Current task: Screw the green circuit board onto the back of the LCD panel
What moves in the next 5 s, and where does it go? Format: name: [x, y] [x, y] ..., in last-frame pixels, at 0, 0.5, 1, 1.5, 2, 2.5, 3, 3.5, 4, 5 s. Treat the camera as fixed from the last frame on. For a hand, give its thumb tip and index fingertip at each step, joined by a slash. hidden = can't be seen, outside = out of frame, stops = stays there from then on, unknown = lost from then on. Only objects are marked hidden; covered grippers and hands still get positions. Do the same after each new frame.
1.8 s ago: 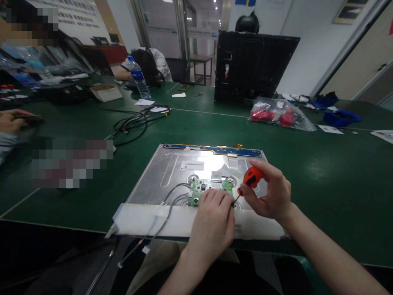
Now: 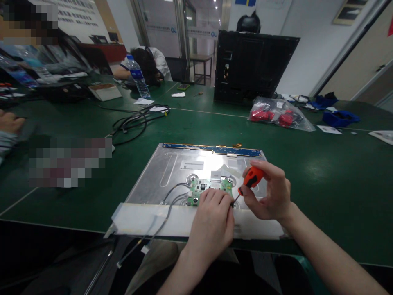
right hand: [244, 186]/[250, 161] [241, 184]/[247, 159] [240, 188]/[249, 167] [246, 186]/[253, 159] [238, 187]/[247, 163] [238, 191]/[252, 164] [247, 185]/[250, 157] [239, 185]/[245, 160] [243, 187]/[254, 163] [238, 191]/[253, 164]

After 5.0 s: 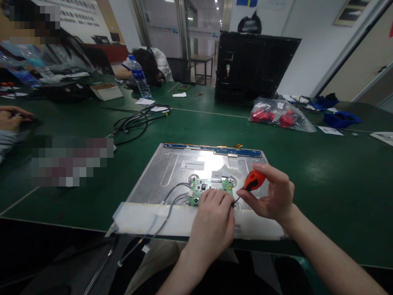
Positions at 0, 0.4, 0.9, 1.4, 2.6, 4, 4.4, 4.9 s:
right hand: [239, 192]/[254, 164] [250, 189]/[255, 163] [241, 181]/[245, 156] [238, 185]/[248, 159] [241, 181]/[247, 153] [237, 181]/[250, 154] [242, 181]/[249, 150] [241, 186]/[251, 159]

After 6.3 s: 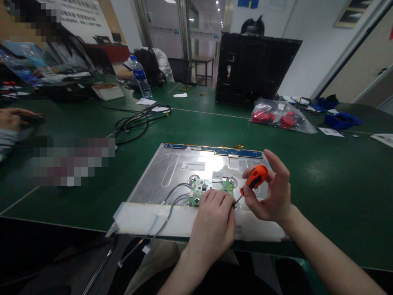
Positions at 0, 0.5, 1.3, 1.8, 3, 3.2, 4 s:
right hand: [246, 187]/[264, 153] [241, 185]/[251, 158] [244, 180]/[251, 152] [251, 190]/[258, 161] [246, 183]/[257, 153] [247, 183]/[259, 154] [242, 185]/[254, 152]

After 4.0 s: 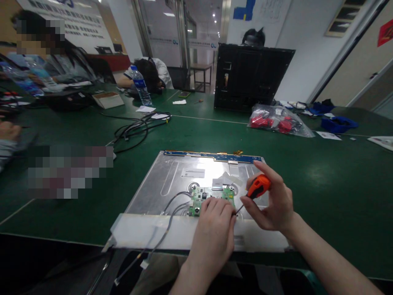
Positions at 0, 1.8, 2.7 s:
orange and black screwdriver: [256, 188] [262, 210] [312, 195]
silver LCD panel: [200, 196] [206, 199] [287, 205]
green circuit board with cables: [211, 196] [211, 201] [297, 209]
left hand: [230, 215]/[238, 219] [142, 201]/[142, 191] [231, 220]/[223, 194]
right hand: [243, 194]/[254, 161] [258, 207]/[251, 197] [302, 188]/[303, 195]

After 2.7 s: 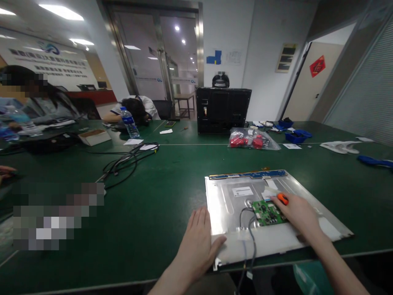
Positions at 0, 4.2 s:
orange and black screwdriver: [283, 199] [316, 193]
silver LCD panel: [261, 210] [319, 194]
left hand: [221, 235]/[212, 212] [300, 215]/[281, 194]
right hand: [274, 194]/[278, 201] [303, 192]/[311, 196]

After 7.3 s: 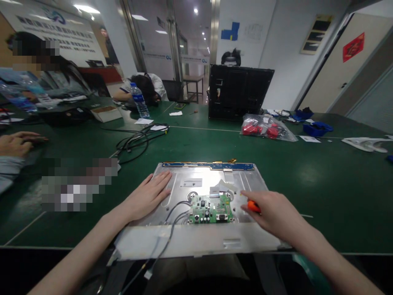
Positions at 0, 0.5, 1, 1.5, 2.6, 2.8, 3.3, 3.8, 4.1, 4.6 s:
orange and black screwdriver: [254, 206] [240, 198] [239, 194] [238, 197] [205, 179] [227, 181] [235, 210] [239, 199] [238, 199] [238, 203]
green circuit board with cables: [211, 208] [211, 210] [211, 210] [211, 210] [211, 210] [211, 210] [210, 209] [212, 197] [212, 196] [212, 209]
left hand: [171, 190]/[174, 177] [167, 193]/[175, 187] [170, 211]/[177, 206] [183, 190]/[181, 193] [190, 185]/[190, 186] [190, 186]/[192, 184] [189, 202]/[198, 198] [192, 197]/[196, 199] [193, 194]/[195, 197] [192, 200]/[195, 199]
right hand: [245, 207]/[238, 195] [232, 213]/[231, 198] [235, 199]/[234, 201] [235, 202]/[233, 203] [203, 185]/[199, 182] [222, 185]/[216, 182] [232, 205]/[222, 198] [231, 199]/[226, 195] [232, 198]/[226, 195] [234, 208]/[223, 201]

